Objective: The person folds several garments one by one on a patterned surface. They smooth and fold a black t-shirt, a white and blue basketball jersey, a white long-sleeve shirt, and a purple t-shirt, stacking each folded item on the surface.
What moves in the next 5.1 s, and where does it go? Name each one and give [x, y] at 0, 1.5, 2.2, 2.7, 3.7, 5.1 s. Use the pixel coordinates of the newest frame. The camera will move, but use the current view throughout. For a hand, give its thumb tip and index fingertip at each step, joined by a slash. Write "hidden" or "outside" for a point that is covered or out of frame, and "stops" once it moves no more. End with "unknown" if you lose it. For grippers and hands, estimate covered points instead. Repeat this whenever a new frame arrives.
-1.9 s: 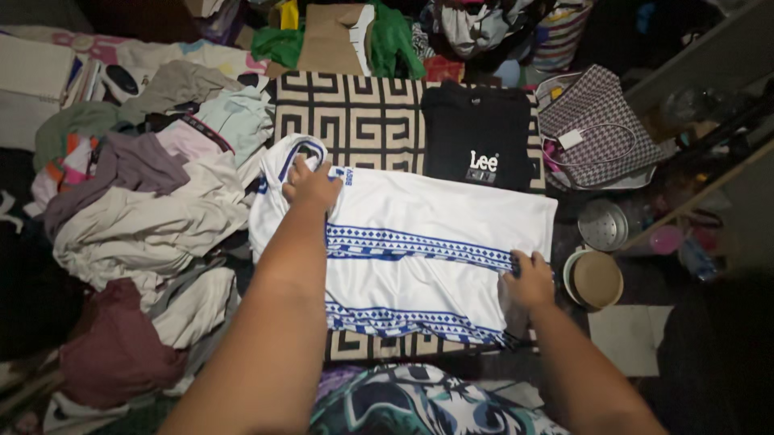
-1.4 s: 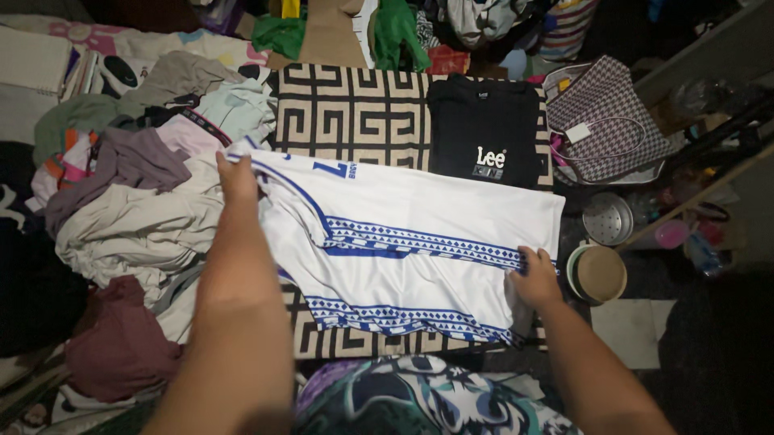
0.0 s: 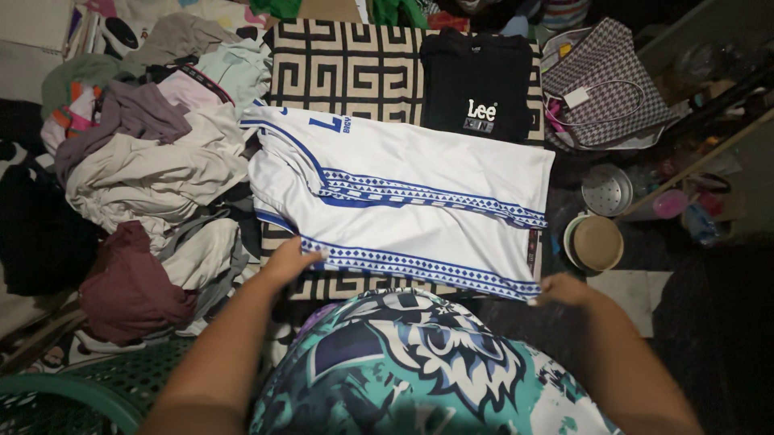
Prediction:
white and blue basketball jersey: [399, 199] [406, 170] [359, 161] [359, 164] [413, 169] [411, 103]
left hand: [322, 257]/[317, 252] [298, 179]/[292, 166] [389, 180]/[370, 143] [357, 146]/[352, 134] [352, 200]/[343, 176] [357, 122]/[392, 123]
right hand: [535, 306]/[540, 302] [534, 185]/[542, 172] [445, 186]/[460, 176] [434, 172]/[432, 176] [503, 176]/[499, 171] [424, 162]/[415, 150]

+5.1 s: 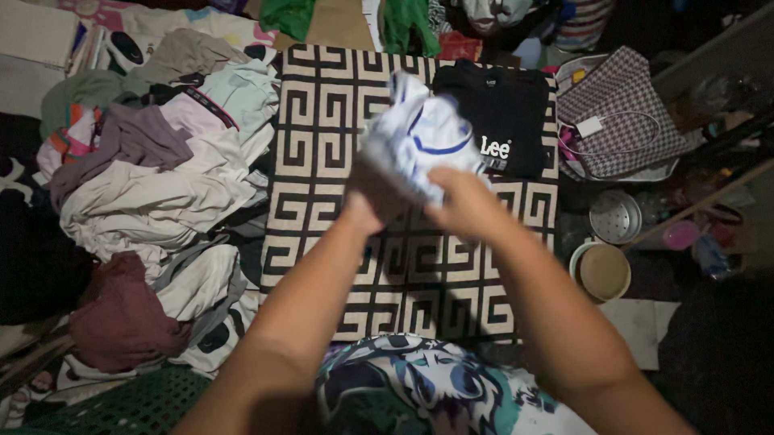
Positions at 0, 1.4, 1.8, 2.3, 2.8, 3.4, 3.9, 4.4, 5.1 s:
white and blue basketball jersey: [421, 145] [410, 211] [414, 214] [422, 209] [535, 46] [487, 114] [531, 69] [496, 114] [503, 107]
left hand: [364, 159]/[400, 160] [358, 197]/[361, 201] [367, 237]/[364, 240] [397, 238]/[398, 238] [481, 49]/[482, 37] [459, 147]/[448, 141] [489, 78]/[484, 63] [455, 157]/[445, 122] [282, 175]/[281, 160]
right hand: [432, 210]/[424, 197] [462, 213]/[473, 210] [440, 254]/[455, 252] [454, 246]/[463, 230] [590, 51]/[620, 16] [520, 156]/[526, 157] [570, 100]/[581, 91] [520, 162]/[542, 152] [423, 203]/[420, 186]

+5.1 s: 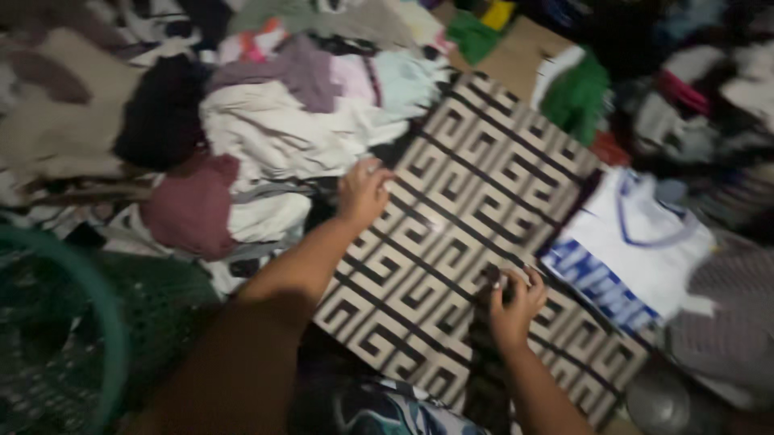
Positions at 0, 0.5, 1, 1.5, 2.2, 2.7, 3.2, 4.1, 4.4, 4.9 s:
off-white shirt: [290, 135] [288, 149] [283, 129] [295, 81] [472, 261] [478, 254] [479, 259] [477, 235] [488, 243] [497, 245]
left hand: [381, 192]/[388, 178] [261, 143]/[244, 114] [207, 42]/[208, 39] outside [580, 317]/[586, 294] [558, 244]/[548, 234] [559, 241]/[564, 240] [531, 261]/[530, 218] [503, 264]/[476, 241] [504, 274]/[501, 271]
right hand: [497, 289]/[504, 273] [450, 261]/[447, 246] [461, 255]/[456, 248] [514, 266]/[512, 264] [592, 308]/[606, 299] [492, 323]/[501, 305] [550, 314]/[542, 289] [618, 255]/[607, 241] [662, 285]/[638, 258] [722, 320]/[702, 289]

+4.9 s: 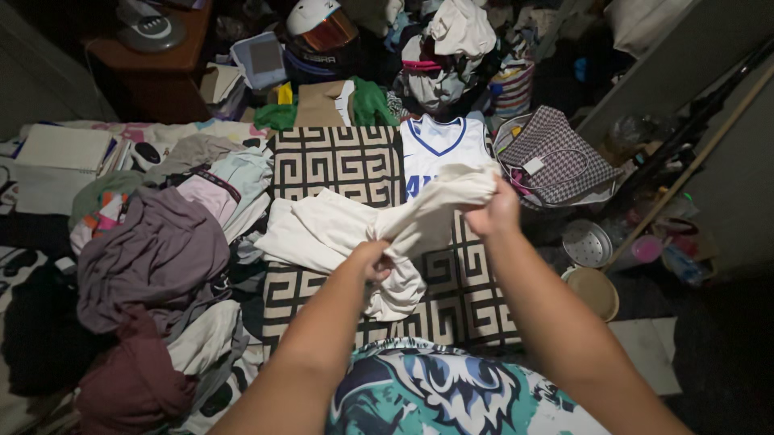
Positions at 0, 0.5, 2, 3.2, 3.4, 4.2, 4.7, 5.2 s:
off-white shirt: [369, 230] [402, 180] [394, 210] [392, 215] [402, 195] [439, 236] [447, 228] [406, 238]
left hand: [391, 247]/[390, 247] [308, 123]/[332, 125] [392, 197]/[386, 198] [370, 222]/[359, 200] [349, 205]/[358, 207] [470, 197]/[486, 177] [439, 188]/[460, 177] [406, 186]/[393, 163]
right hand: [493, 173]/[472, 164] [538, 194]/[523, 183] [453, 205]/[445, 207] [431, 169]/[415, 167] [462, 146]/[442, 137] [413, 206]/[419, 208] [416, 207]/[422, 204] [394, 214]/[395, 213]

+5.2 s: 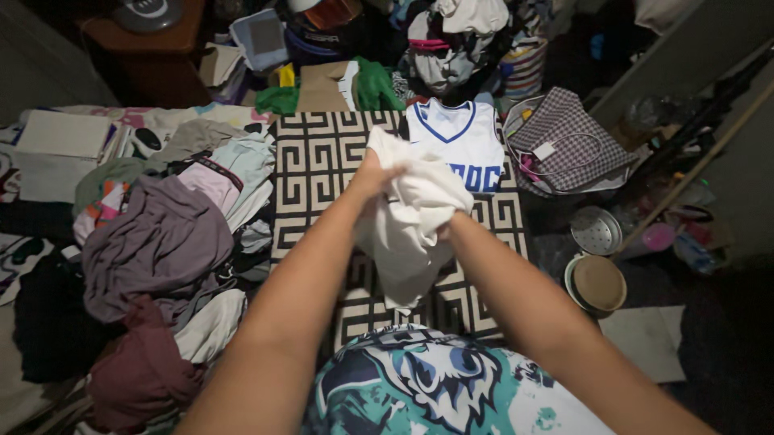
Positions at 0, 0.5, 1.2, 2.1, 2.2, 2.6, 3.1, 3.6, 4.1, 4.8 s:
off-white shirt: [411, 217] [404, 197] [422, 181] [407, 161] [419, 161] [420, 168] [399, 202] [389, 194] [373, 209] [400, 194]
left hand: [411, 164]/[397, 141] [344, 173]/[342, 165] [340, 128]/[359, 128] [381, 131]/[381, 137] [383, 158]/[369, 141] [357, 205]/[352, 197] [394, 232]/[388, 219] [356, 192]/[357, 187] [408, 185]/[419, 181] [344, 186]/[341, 175]
right hand: [399, 194]/[400, 193] [523, 132]/[498, 134] [510, 163]/[496, 165] [478, 143]/[471, 119] [509, 132]/[504, 107] [525, 125]/[520, 116] [444, 138]/[430, 130] [461, 151]/[451, 127] [393, 222]/[372, 211] [507, 147]/[504, 140]

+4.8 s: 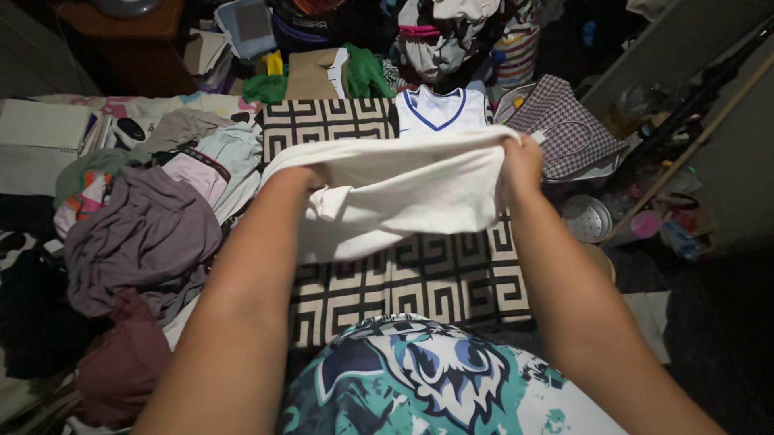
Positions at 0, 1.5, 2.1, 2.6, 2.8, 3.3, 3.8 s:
off-white shirt: [393, 187] [411, 138] [433, 113] [381, 207] [375, 210] [377, 211] [366, 213]
left hand: [335, 179]/[332, 169] [354, 61]/[426, 68] [320, 43]/[364, 38] [295, 233]/[270, 238] [353, 274]/[347, 278] [330, 252]/[326, 250] [243, 254]/[245, 249]
right hand: [502, 138]/[498, 131] [427, 157]/[416, 143] [550, 116]/[562, 96] [435, 261]/[433, 249] [495, 230]/[511, 218] [512, 207]/[502, 201] [532, 218]/[531, 211]

